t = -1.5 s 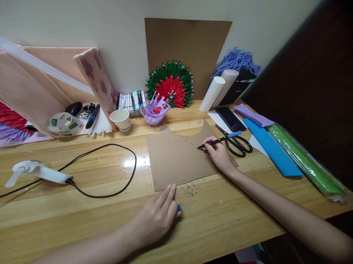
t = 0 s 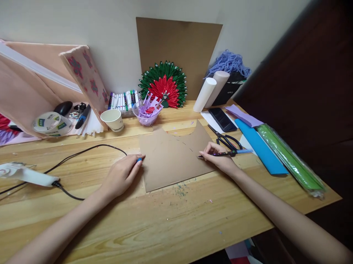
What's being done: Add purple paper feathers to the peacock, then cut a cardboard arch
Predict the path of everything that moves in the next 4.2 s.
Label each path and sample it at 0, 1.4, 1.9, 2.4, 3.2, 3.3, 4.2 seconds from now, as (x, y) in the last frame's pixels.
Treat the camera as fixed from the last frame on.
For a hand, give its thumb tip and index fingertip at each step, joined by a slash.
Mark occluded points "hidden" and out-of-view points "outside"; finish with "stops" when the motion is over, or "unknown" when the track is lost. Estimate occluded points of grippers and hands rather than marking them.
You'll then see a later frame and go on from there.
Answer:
black and blue marker pen: (224, 154) (225, 153) (224, 148) (190, 159) (174, 154) (173, 154) (172, 164)
right hand: (200, 152)/(207, 155) (206, 160)/(217, 164) (204, 150)/(213, 158) (172, 156)/(171, 153) (161, 151)/(163, 151) (160, 152)/(162, 152) (158, 166)/(158, 166)

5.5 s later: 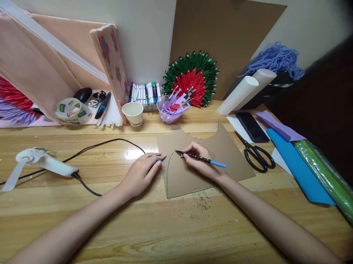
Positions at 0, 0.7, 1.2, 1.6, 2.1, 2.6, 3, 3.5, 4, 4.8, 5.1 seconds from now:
black and blue marker pen: (200, 158) (203, 156) (213, 154) (222, 154) (226, 135) (227, 136) (235, 140) (246, 150) (257, 164) (262, 170) (264, 171)
left hand: (160, 164)/(167, 159) (160, 164)/(167, 158) (160, 164)/(167, 158) (159, 164)/(166, 158) (160, 164)/(166, 158) (160, 164)/(166, 157) (161, 164)/(167, 157) (163, 168)/(167, 158) stops
right hand: (184, 155)/(185, 154) (190, 150)/(190, 150) (201, 148)/(202, 147) (208, 149)/(210, 148) (205, 134)/(213, 141) (209, 138)/(216, 143) (217, 143)/(225, 147) (224, 153)/(234, 157) (233, 164)/(244, 170) (236, 169)/(249, 177) (236, 164)/(248, 175)

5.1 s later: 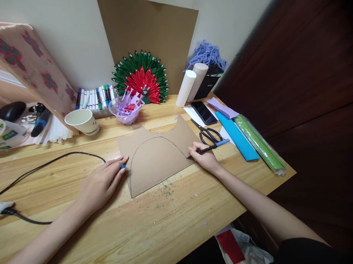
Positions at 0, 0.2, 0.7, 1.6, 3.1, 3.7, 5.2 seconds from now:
black and blue marker pen: (208, 149) (207, 149) (208, 150) (177, 126) (202, 147) (208, 155) (172, 186)
left hand: (124, 173)/(129, 160) (124, 173)/(128, 160) (124, 172)/(128, 161) (118, 168)/(125, 159) (123, 169)/(126, 158) stops
right hand: (190, 149)/(198, 155) (191, 155)/(200, 158) (191, 155)/(200, 158) (160, 129)/(168, 134) (188, 154)/(195, 155) (189, 154)/(198, 160) (152, 189)/(152, 185)

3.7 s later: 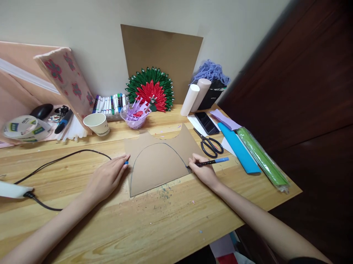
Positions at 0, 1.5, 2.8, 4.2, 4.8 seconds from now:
black and blue marker pen: (207, 163) (171, 188) (156, 187) (178, 134) (188, 139)
right hand: (189, 160)/(197, 167) (152, 189)/(152, 185) (140, 195)/(140, 195) (164, 136)/(170, 141) (176, 144)/(182, 147)

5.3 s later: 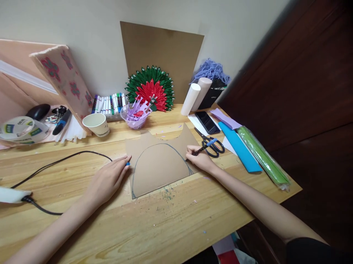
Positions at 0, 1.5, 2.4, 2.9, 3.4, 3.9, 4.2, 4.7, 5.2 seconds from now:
black and blue marker pen: (201, 149) (211, 165) (156, 140) (165, 138) (174, 135) (162, 139) (160, 141) (156, 144) (155, 145)
right hand: (187, 155)/(194, 157) (192, 166)/(202, 173) (141, 146)/(150, 147) (154, 143)/(159, 144) (159, 136)/(165, 140) (150, 142)/(155, 145) (148, 145)/(153, 147) (142, 148)/(149, 152) (140, 150)/(148, 154)

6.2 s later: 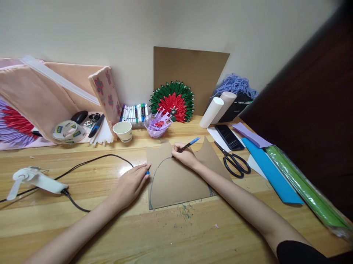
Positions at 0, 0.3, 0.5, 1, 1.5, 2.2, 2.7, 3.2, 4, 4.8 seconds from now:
notched brown cardboard piece: (184, 175) (184, 175) (184, 175) (184, 175) (184, 175) (192, 153) (198, 166) (195, 145) (208, 137) (199, 140)
black and blue marker pen: (186, 147) (190, 146) (193, 146) (200, 147) (212, 149) (274, 162) (282, 166) (262, 163) (273, 163) (253, 164)
small blue marker cap: (148, 173) (148, 172) (148, 173) (148, 173) (147, 172) (165, 165) (163, 152) (161, 139) (149, 136) (151, 143)
left hand: (148, 177)/(152, 166) (148, 177)/(151, 167) (148, 177)/(152, 167) (148, 177)/(151, 167) (149, 177)/(152, 167) (166, 169)/(173, 167) (161, 189)/(183, 181) (165, 143)/(165, 146) (155, 135)/(157, 141) (154, 146)/(154, 150)
right hand: (173, 151)/(179, 154) (179, 151)/(184, 153) (181, 150)/(186, 153) (188, 151)/(193, 154) (196, 150)/(202, 155) (252, 146)/(244, 148) (256, 143)/(248, 143) (242, 148)/(236, 140) (247, 145)/(244, 143) (234, 149)/(231, 141)

